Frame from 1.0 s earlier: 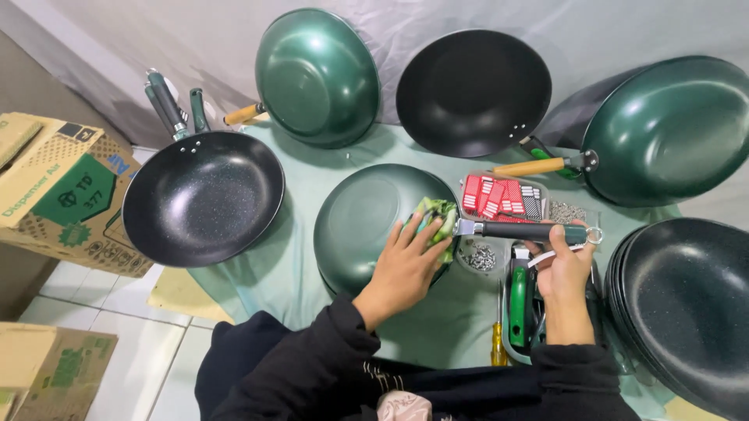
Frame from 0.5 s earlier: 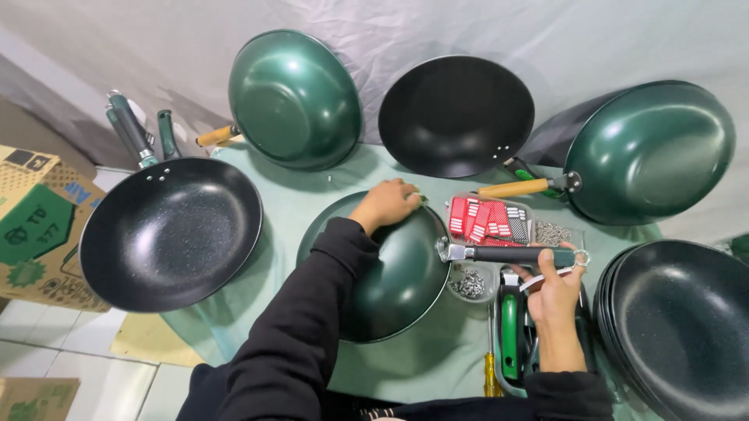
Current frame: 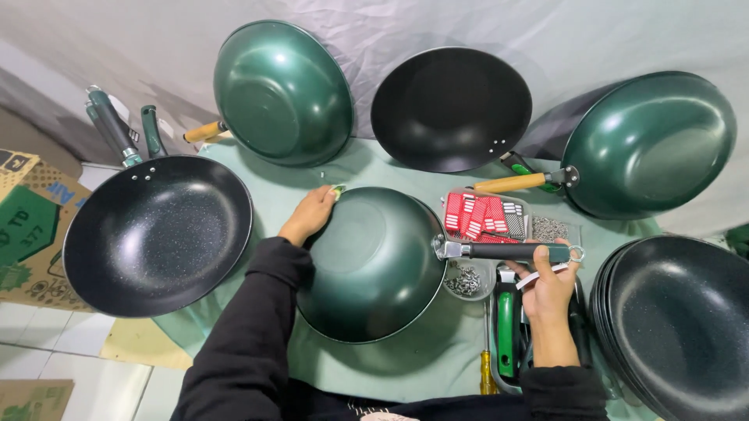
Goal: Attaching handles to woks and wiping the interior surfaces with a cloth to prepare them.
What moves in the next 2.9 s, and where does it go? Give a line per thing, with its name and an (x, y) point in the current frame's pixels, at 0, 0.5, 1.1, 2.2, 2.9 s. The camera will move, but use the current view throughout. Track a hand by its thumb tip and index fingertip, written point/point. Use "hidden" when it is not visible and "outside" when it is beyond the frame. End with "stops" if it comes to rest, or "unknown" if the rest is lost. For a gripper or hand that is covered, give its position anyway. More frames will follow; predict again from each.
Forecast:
green patterned cloth: (335, 192) (291, 250) (382, 282) (343, 303) (419, 214)
left hand: (334, 190)/(339, 188) (297, 259)/(285, 249) (398, 318)/(400, 286) (371, 335)/(355, 303) (427, 240)/(430, 223)

